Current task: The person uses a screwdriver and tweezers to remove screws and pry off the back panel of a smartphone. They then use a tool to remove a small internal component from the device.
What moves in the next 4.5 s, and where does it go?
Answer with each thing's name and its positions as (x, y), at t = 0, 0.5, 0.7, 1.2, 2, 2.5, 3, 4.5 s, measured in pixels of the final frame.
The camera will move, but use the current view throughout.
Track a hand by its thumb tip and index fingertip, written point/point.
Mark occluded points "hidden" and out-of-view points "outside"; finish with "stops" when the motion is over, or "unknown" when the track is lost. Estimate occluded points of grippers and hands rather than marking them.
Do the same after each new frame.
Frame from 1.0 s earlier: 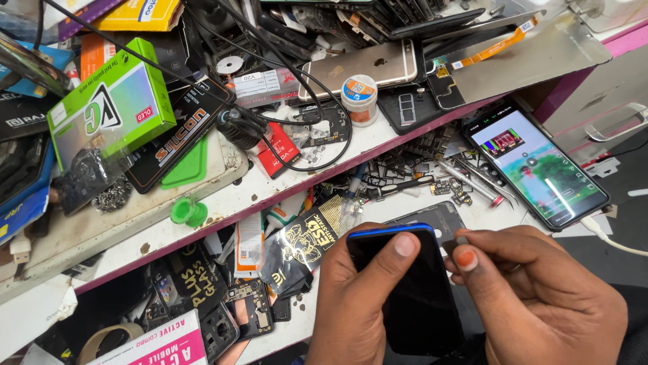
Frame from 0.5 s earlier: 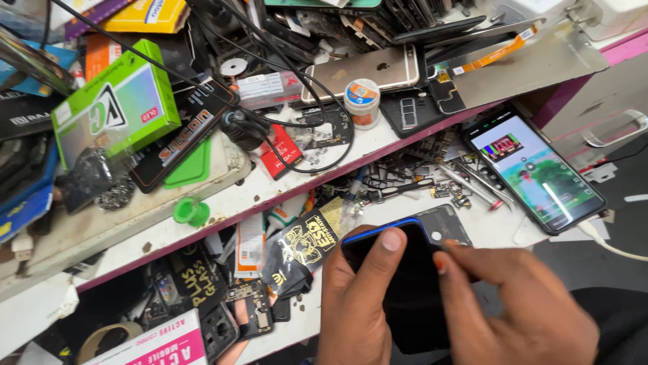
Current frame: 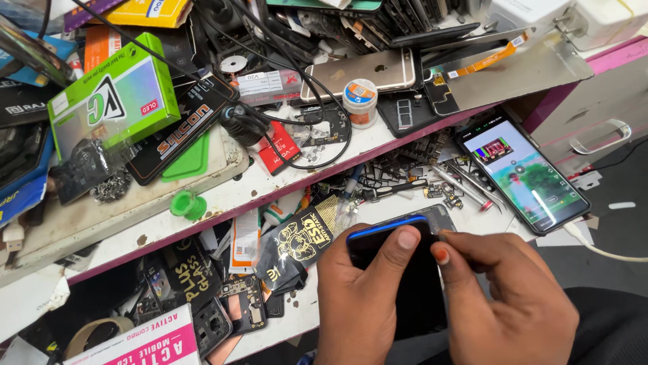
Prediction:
black smartphone with blue edge: (403, 276) (398, 285) (403, 284) (401, 280) (404, 278) (388, 276) (408, 281) (330, 211)
small thin metal pry tool: (433, 238) (458, 238) (455, 238) (443, 245) (418, 248) (421, 242) (424, 237) hidden
left hand: (407, 230)/(413, 236) (408, 242)/(411, 245) (419, 248)/(418, 254) (439, 271)/(418, 266) (436, 313)/(422, 281) (413, 290)/(402, 275) (429, 319)/(393, 260) (311, 210)/(293, 170)
right hand: (441, 249)/(450, 239) (471, 241)/(475, 227) (469, 243)/(473, 227) (442, 241)/(451, 225) (431, 261)/(429, 245) (409, 270)/(408, 257) (437, 255)/(437, 245) (514, 209)/(513, 214)

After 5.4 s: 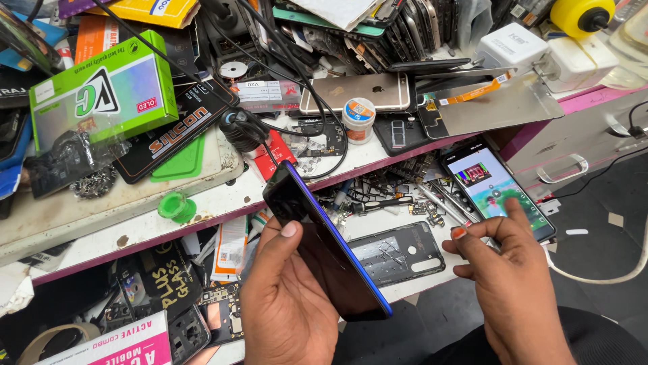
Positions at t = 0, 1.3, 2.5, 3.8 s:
black smartphone with blue edge: (326, 243) (343, 242) (324, 241) (335, 237)
left hand: (289, 226)/(299, 199) (318, 233)/(308, 187) (295, 219)/(297, 207) (324, 218)/(306, 188)
right hand: (464, 235)/(460, 238) (443, 248)/(449, 239) (468, 233)/(465, 231) (412, 275)/(419, 267)

